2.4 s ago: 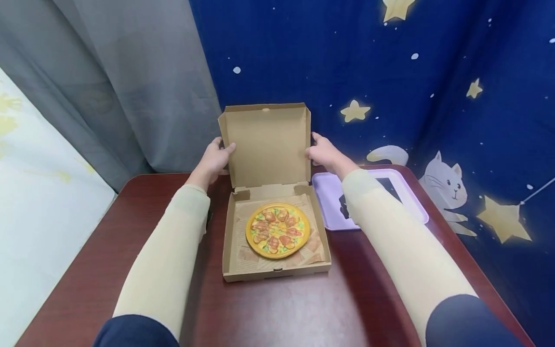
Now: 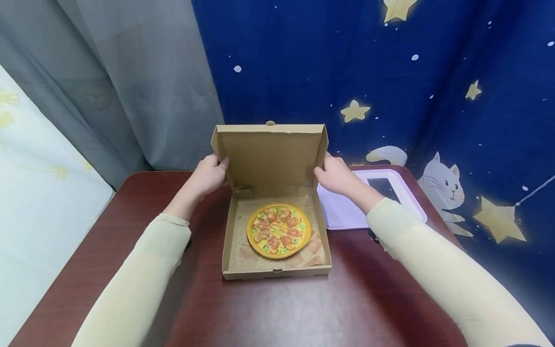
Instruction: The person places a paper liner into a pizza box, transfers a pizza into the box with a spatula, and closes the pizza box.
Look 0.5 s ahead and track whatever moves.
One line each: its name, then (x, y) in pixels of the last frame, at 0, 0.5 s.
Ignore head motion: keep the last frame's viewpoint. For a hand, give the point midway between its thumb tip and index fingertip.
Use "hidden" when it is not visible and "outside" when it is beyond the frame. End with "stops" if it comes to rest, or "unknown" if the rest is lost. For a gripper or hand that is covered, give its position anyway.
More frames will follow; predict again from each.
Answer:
left hand: (224, 159) (222, 177)
right hand: (313, 159) (312, 181)

